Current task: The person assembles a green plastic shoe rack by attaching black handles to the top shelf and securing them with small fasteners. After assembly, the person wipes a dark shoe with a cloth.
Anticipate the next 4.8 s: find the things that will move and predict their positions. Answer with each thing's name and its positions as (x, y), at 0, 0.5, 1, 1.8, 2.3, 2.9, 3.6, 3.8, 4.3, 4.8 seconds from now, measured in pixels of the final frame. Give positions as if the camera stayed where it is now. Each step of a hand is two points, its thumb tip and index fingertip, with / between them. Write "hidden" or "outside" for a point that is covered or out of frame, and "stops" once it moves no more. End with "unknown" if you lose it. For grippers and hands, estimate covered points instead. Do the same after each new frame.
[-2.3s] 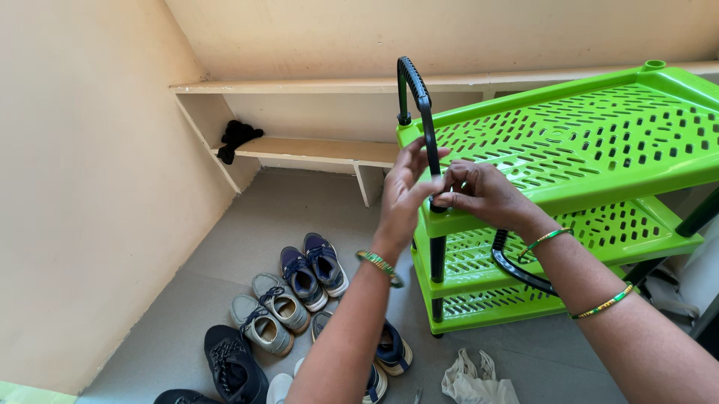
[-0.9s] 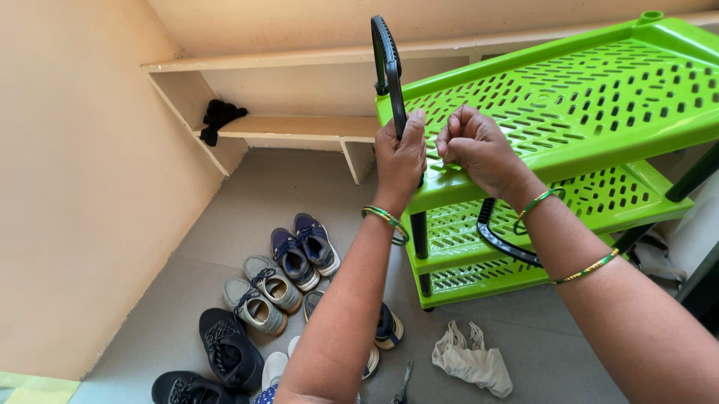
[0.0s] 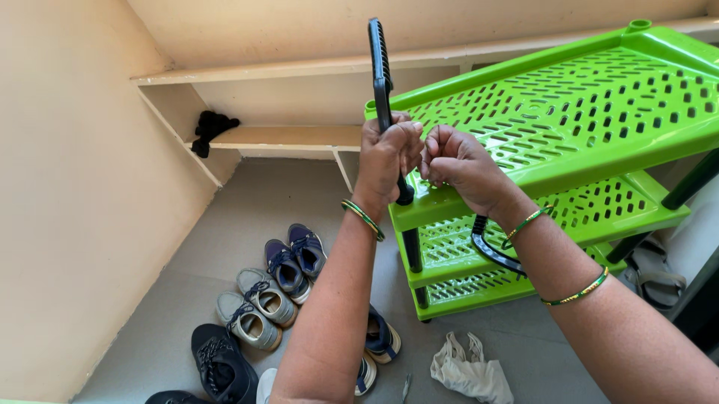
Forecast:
black plastic handle: (380, 54) (366, 58) (368, 65) (394, 64) (390, 61) (386, 60) (379, 60) (364, 61) stops
left hand: (416, 124)/(401, 142) (415, 125)/(401, 139) (346, 125)/(370, 134) (370, 106)/(374, 92) (387, 118)/(374, 91) (386, 116)/(372, 96) (388, 117)/(374, 99) (387, 119)/(374, 103) (388, 121)/(373, 108) (387, 115)/(376, 106)
right hand: (429, 168)/(434, 155) (433, 170)/(437, 156) (440, 161)/(439, 149) (374, 86)/(378, 72) (378, 89)/(381, 70) (365, 88)/(375, 78) (370, 87)/(376, 73) (357, 66)/(362, 51) (362, 71)/(367, 64) (367, 71)/(370, 69)

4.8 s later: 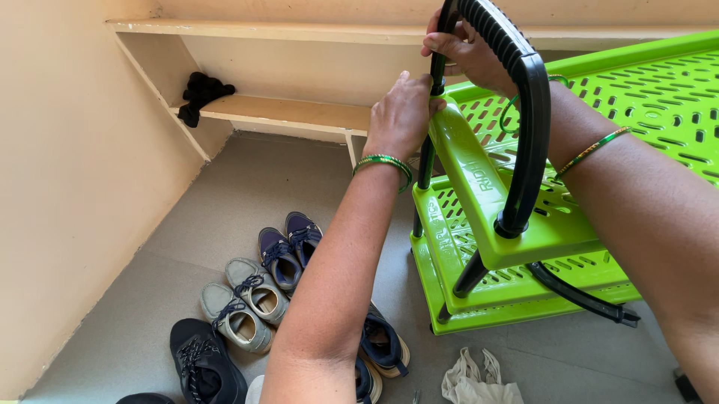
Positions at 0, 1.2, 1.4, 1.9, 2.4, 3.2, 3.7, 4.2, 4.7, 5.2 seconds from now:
green plastic shoe rack: (652, 208) (651, 205) (648, 202) (661, 194) (681, 200) (702, 217) stops
black plastic handle: (494, 28) outside stops
black plastic handle: (539, 273) (539, 273) (539, 273) (539, 273) (539, 273) (517, 215) (502, 239) (681, 350) hidden outside
left hand: (442, 103)/(427, 90) (505, 275)/(427, 161) (478, 242)/(420, 155) (420, 182)/(406, 138) (411, 173)/(391, 139) (478, 242)/(459, 229) (454, 235)/(461, 238) (571, 318)/(558, 287) unknown
right hand: (427, 43)/(430, 41) (697, 185)/(711, 129) (688, 232)/(718, 142) (668, 212)/(685, 149) (629, 242)/(684, 154) (493, 275)/(509, 261) (482, 335)/(498, 290) (632, 318)/(670, 289) outside outside

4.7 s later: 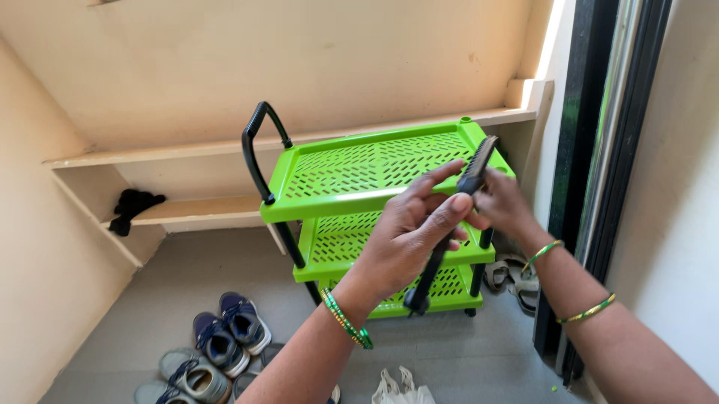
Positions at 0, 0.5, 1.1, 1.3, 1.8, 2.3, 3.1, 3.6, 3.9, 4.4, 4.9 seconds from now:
green plastic shoe rack: (380, 202) (380, 202) (387, 212) (387, 206) (389, 203) (390, 208) (400, 209) stops
black plastic handle: (479, 163) (552, 118) (527, 83) (521, 82) (521, 80) (512, 81) (506, 87) (502, 92) (507, 94) (510, 81) (503, 92)
left hand: (462, 200)/(470, 166) (466, 163)/(455, 151) (473, 178)/(447, 162) (474, 174)/(445, 162) (475, 174)/(445, 161) (474, 182)/(444, 166) (492, 91)/(488, 76) (488, 93)/(482, 83) (490, 96)/(485, 85) (491, 169)/(489, 160) (507, 220)/(501, 180)
right hand: (466, 187)/(466, 178) (496, 102)/(498, 104) (481, 102)/(487, 107) (476, 105)/(484, 108) (474, 111)/(480, 111) (472, 122)/(482, 118) (480, 117)/(479, 114) (477, 121)/(479, 110) (480, 125)/(486, 115) (517, 165)/(506, 162) (502, 180)/(505, 177)

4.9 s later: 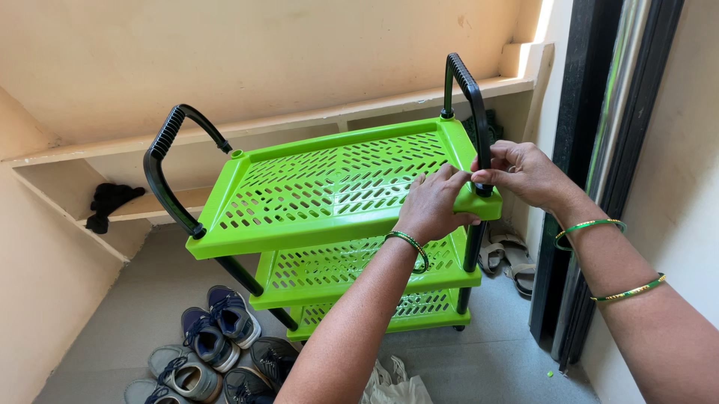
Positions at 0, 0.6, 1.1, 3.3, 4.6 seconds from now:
black plastic handle: (166, 132) (166, 132) (166, 132) (166, 132) (227, 132)
black plastic handle: (463, 76) (466, 73) (469, 67) (412, 89) (412, 89)
left hand: (478, 225)/(472, 177) (492, 139)/(480, 122) (507, 113)/(498, 126) (86, 171)/(104, 172) (246, 136)/(238, 132)
right hand: (473, 178)/(478, 172) (478, 185)/(484, 172) (469, 213)/(487, 161) (423, 148)/(438, 124) (271, 181)/(280, 169)

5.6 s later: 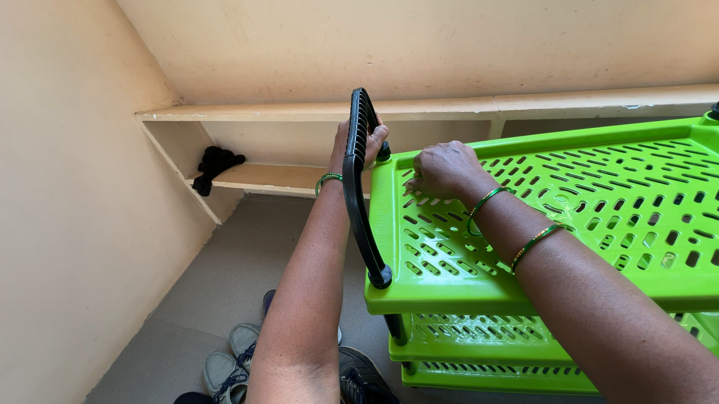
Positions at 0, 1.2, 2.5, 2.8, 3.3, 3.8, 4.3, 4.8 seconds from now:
black plastic handle: (357, 126) (361, 121) (362, 122) (363, 125) (365, 123) (377, 126) (375, 128) (367, 124)
left hand: (385, 128)/(379, 123) (395, 117)/(381, 110) (386, 119)/(392, 114) (387, 145)/(386, 133) (388, 143)/(386, 135) (406, 171)/(382, 151) (401, 169)/(380, 155) (399, 165)/(380, 149)
right hand: (409, 191)/(427, 180) (408, 196)/(427, 182) (413, 184)/(427, 185) (412, 185)/(426, 187) (407, 186)/(427, 183) (410, 157)/(400, 140) (422, 167)/(395, 155) (415, 168)/(392, 144)

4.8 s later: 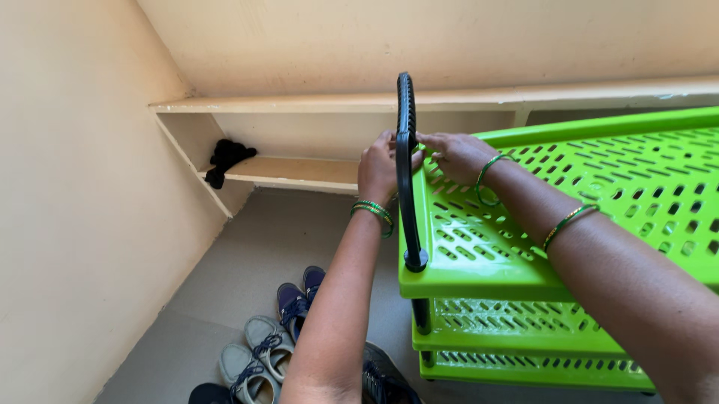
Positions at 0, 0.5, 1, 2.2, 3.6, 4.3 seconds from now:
green plastic shoe rack: (595, 275) (595, 275) (595, 275) (586, 249) (599, 260) (600, 262)
left hand: (425, 153)/(405, 138) (339, 204)/(370, 201) (386, 297)/(396, 272) (391, 246)/(404, 236) (532, 258)/(537, 236) (529, 260)/(535, 235)
right hand: (439, 158)/(416, 133) (502, 182)/(486, 155) unknown

